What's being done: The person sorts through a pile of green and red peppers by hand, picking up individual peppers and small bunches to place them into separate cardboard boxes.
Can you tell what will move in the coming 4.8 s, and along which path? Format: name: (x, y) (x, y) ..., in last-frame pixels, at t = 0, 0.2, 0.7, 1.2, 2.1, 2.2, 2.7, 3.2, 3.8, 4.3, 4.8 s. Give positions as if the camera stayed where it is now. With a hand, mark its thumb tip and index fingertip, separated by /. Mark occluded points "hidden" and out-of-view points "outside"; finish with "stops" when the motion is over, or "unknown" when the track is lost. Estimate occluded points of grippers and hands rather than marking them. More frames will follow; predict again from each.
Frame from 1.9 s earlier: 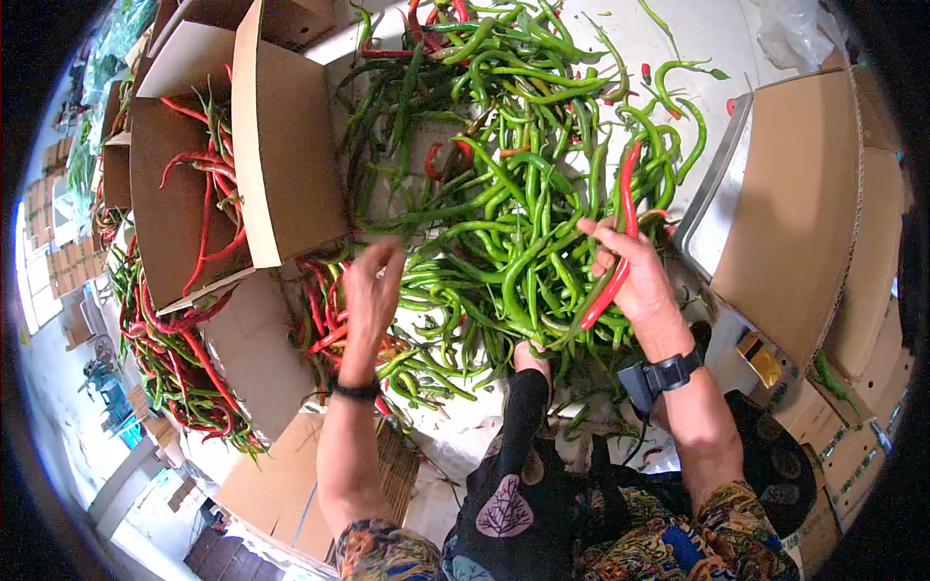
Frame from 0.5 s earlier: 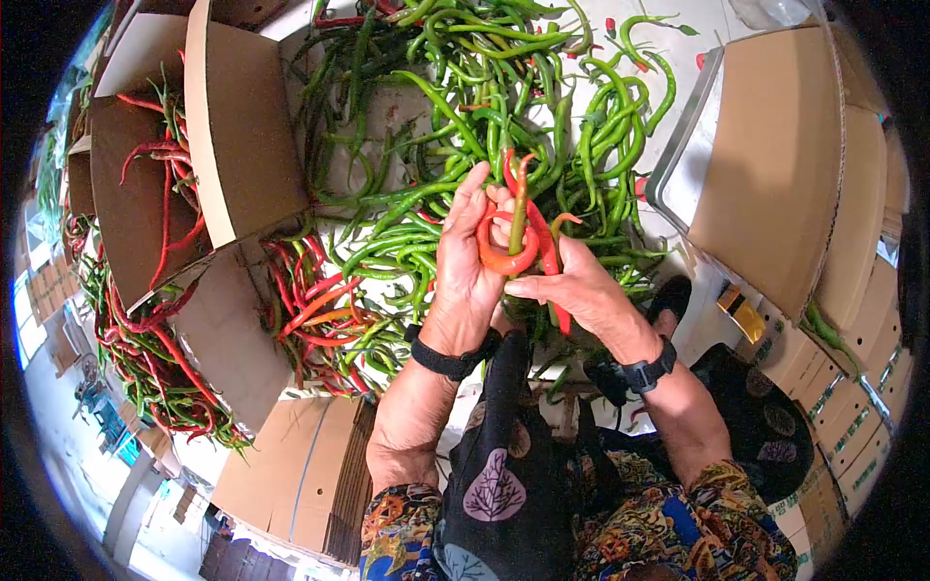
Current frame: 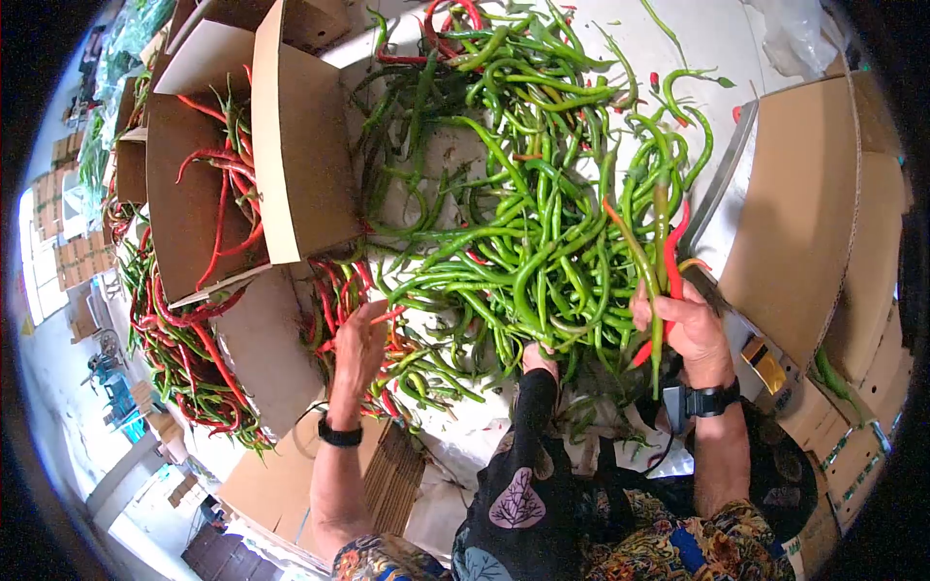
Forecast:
bunch of red and olive-green peppers: (658, 276) (648, 262) (645, 272) (610, 266) (643, 268) (642, 271) (617, 248) (565, 269) (553, 259) (474, 245) (467, 216)
long olive-green pepper: hidden hidden (403, 151) (572, 219) (637, 225) (643, 231) (616, 238) (588, 246) (596, 207) (476, 161) (461, 166)
curved green-brown pepper: hidden hidden (442, 226) (578, 301) (503, 288) (536, 305) hidden hidden (579, 189) (572, 302) (533, 363)
left hand: (384, 316)/(383, 305) (405, 203)/(401, 181) (434, 190)/(439, 180) (578, 261)/(588, 251) (476, 232)/(478, 224) (515, 243)/(515, 230) (653, 293)/(618, 243) (579, 246)/(598, 236) (582, 256)/(587, 219) (459, 256)/(503, 184) (437, 289)/(468, 187)
right hand: (655, 305)/(639, 292) (642, 291)/(631, 277) (639, 286)/(626, 272) (600, 278)/(595, 263) (651, 289)/(628, 257) (654, 288)/(628, 256) (613, 285)/(629, 249) (628, 312)/(622, 269) (625, 327)/(616, 292) (637, 336)/(624, 303) (559, 381)/(552, 355)

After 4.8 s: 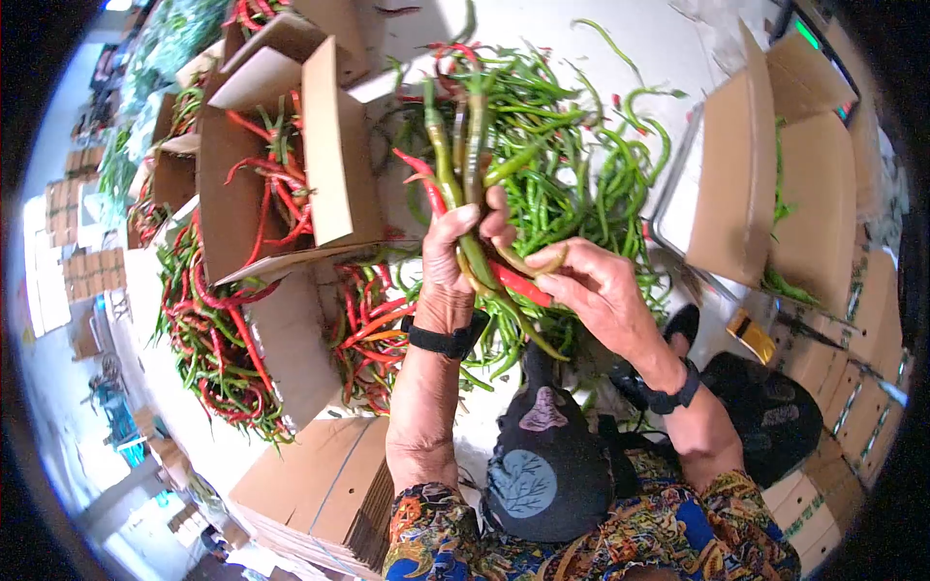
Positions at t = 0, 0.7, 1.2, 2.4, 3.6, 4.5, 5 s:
bunch of red and olive-green peppers: (472, 218) (267, 149) stops
bunch of red, orange and green peppers: hidden (459, 56) (462, 51) (455, 52) (573, 243) (579, 230) (568, 244)
thick green pepper: hidden hidden hidden (514, 198) (609, 212) hidden hidden
hooked orange pepper: hidden hidden hidden hidden (581, 302) (602, 227) (630, 230)
left hand: (465, 209)/(478, 161) (235, 121)/(234, 106) (492, 99)/(492, 57) (473, 60)/(442, 39) (570, 256)/(559, 225) (581, 238)/(585, 222) (563, 247)/(570, 245)
right hand: (546, 278)/(539, 263) (585, 261)/(575, 258) (595, 230)/(587, 230) (593, 229)/(588, 230) (617, 216)/(600, 218) (608, 273)/(601, 275) (620, 263)/(626, 262)

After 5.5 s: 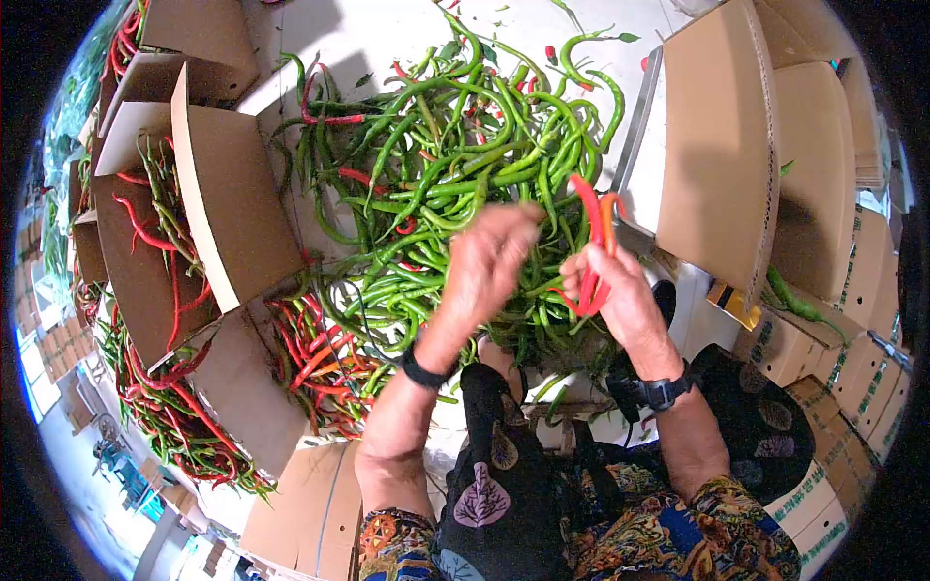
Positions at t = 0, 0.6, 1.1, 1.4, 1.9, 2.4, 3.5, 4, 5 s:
bunch of red, orange and green peppers: (596, 247) (564, 206) (575, 204) (572, 197) (588, 204) (595, 209) (615, 217) (604, 216) (578, 176)
hooked orange pepper: (607, 221) (574, 189) (587, 185) (588, 182) (606, 189) (609, 198) hidden hidden hidden
slender green pepper: (478, 196) (603, 185) (564, 177) (564, 177) (581, 169) hidden hidden hidden hidden
red-tipped light green pepper: hidden hidden (424, 110) (518, 137) (563, 159) (557, 194) hidden hidden hidden
long curved red pepper: hidden hidden hidden hidden hidden hidden (365, 184) (365, 184) (582, 163)
left hand: (534, 241)/(533, 214) (571, 221)/(550, 203) (444, 123)/(425, 136) (511, 188)/(499, 192) (496, 104)/(500, 95) (482, 93)/(492, 79) (345, 336)/(342, 332) (436, 187)/(428, 168) (540, 204)/(554, 175)
right hand: (589, 253)/(573, 256) (547, 252)/(545, 220) (568, 195)/(559, 196) (556, 198)/(551, 190) (575, 212)/(570, 206) (584, 242)/(574, 229) (607, 253)/(592, 236) (599, 262)/(591, 257) (576, 183)/(560, 179)

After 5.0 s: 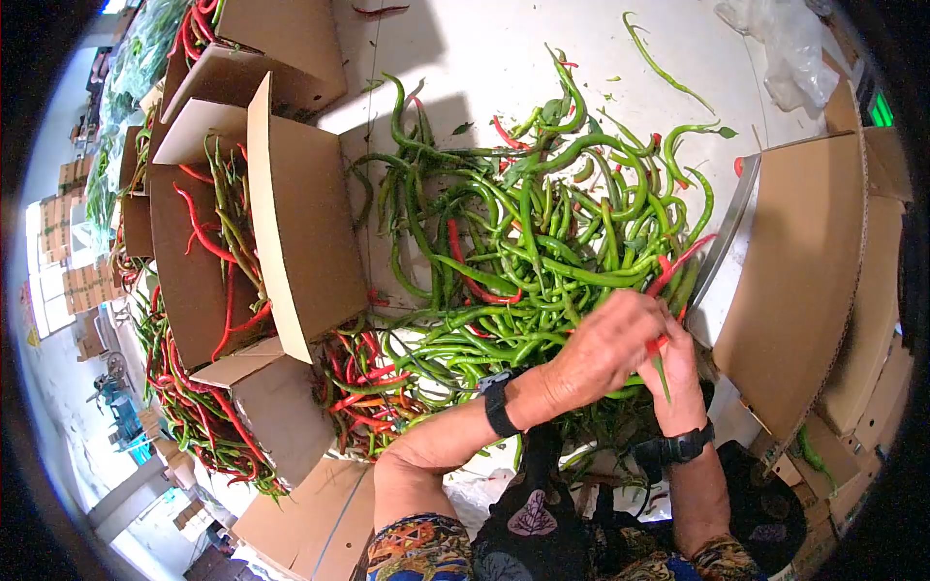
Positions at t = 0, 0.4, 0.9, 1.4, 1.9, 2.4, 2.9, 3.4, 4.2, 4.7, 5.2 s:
bunch of red, orange and green peppers: (666, 298) (658, 319) (675, 318) (677, 318) (651, 361) (632, 342) (574, 387) (564, 378) (605, 376) (630, 370) (685, 347)
hooked orange pepper: hidden hidden hidden hidden hidden hidden (594, 359) (571, 341) hidden hidden hidden
long curved red pepper: (668, 276) (652, 317) (663, 325) hidden hidden hidden hidden hidden hidden hidden hidden
red-tipped green pepper: (423, 128) (422, 131) (565, 121) (682, 316) (648, 357) hidden hidden hidden hidden hidden hidden
glossy red pepper: (462, 269) (462, 269) (462, 269) (462, 269) (473, 248) (608, 334) (537, 414) (531, 408) (576, 401) hidden hidden
large dark green pepper: hidden hidden hidden hidden hidden hidden hidden (515, 198) (520, 273) (626, 331) (682, 306)
left hand: (631, 332)/(653, 313) (424, 180)/(414, 161) (534, 158)/(532, 149) (631, 335)/(633, 308) (484, 284)/(473, 274) (606, 400)/(607, 373) (498, 199)/(480, 200) (513, 192)/(492, 194) (482, 331)/(480, 325) (595, 426)/(595, 412) (557, 210)/(546, 196)
right hand: (662, 305)/(648, 295) (655, 341)/(649, 321) (670, 326)/(660, 306) (652, 331)/(649, 299) (638, 378)/(638, 351) (613, 370)/(614, 338) (579, 448)/(570, 407) (569, 422)/(574, 390) (601, 420)/(592, 393) (630, 384)/(619, 349) (674, 386)/(665, 350)

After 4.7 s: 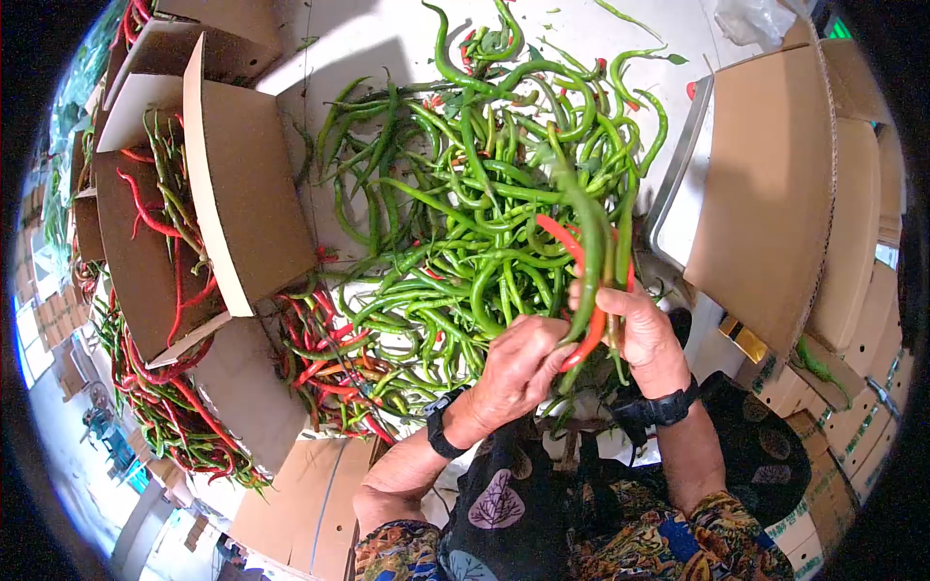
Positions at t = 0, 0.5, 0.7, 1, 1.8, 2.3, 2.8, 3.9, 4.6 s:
bunch of red, orange and green peppers: (599, 283) (657, 250) (649, 250) (680, 274) (765, 537) (740, 554) outside (671, 546) (623, 572)
hooked orange pepper: hidden hidden hidden hidden hidden (816, 518) (701, 554) (684, 533) hidden
large dark green pepper: (589, 240) (647, 206) (634, 203) (669, 219) (800, 517) outside outside hidden (654, 569)
left hand: (570, 350)/(567, 333) (501, 135)/(488, 122) (501, 138)/(491, 128) (400, 97)/(421, 91) unknown
right hand: (601, 296)/(583, 264) (652, 292)/(635, 257) (642, 291)/(628, 251) (675, 317)/(652, 273) (754, 564)/(761, 512) (682, 557)/(737, 537) outside (697, 553)/(693, 539) unknown

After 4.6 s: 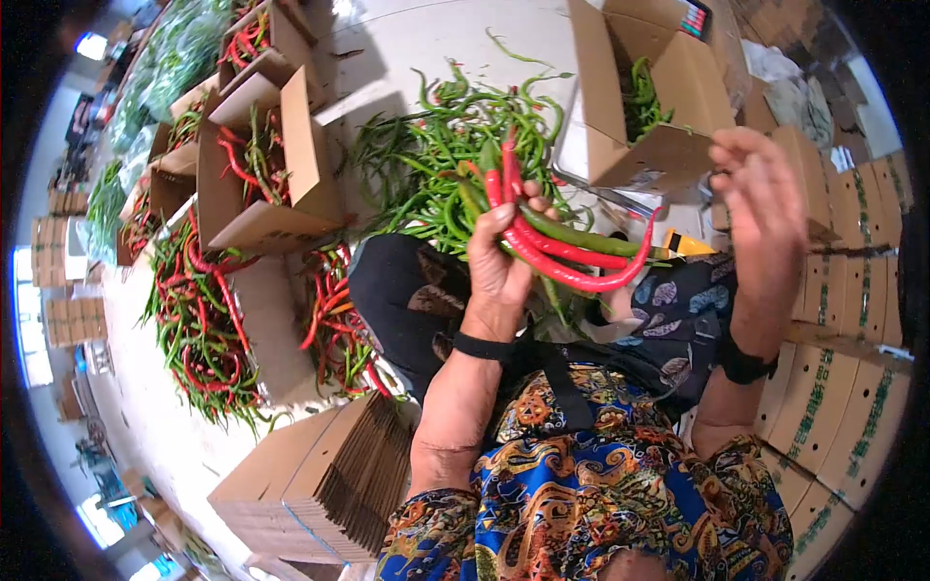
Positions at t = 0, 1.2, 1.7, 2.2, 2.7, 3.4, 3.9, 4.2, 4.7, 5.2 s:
bunch of red, orange and green peppers: (535, 232) (589, 247) (599, 253) (593, 247) (579, 236) (538, 218) (568, 224) (588, 229) (591, 224) (588, 218)
large dark green pepper: (567, 235) (612, 252) (612, 246) (617, 218) (592, 168) hidden hidden hidden hidden hidden
left hand: (508, 208)/(525, 178) (565, 225)/(568, 177) (571, 230)/(573, 181) (588, 231)/(585, 184) (594, 222)/(586, 194) (556, 210)/(551, 197) (570, 211)/(570, 183) (570, 215)/(580, 197) (573, 210)/(577, 194) (570, 209)/(573, 195)
right hand: (740, 165)/(705, 144) (661, 260)/(630, 249) (673, 272)/(637, 244) (649, 274)/(613, 240) (609, 224)/(597, 209) (535, 263)/(543, 159) (587, 248)/(569, 215) (621, 230)/(597, 212) (617, 236)/(598, 205) (616, 218)/(607, 190)

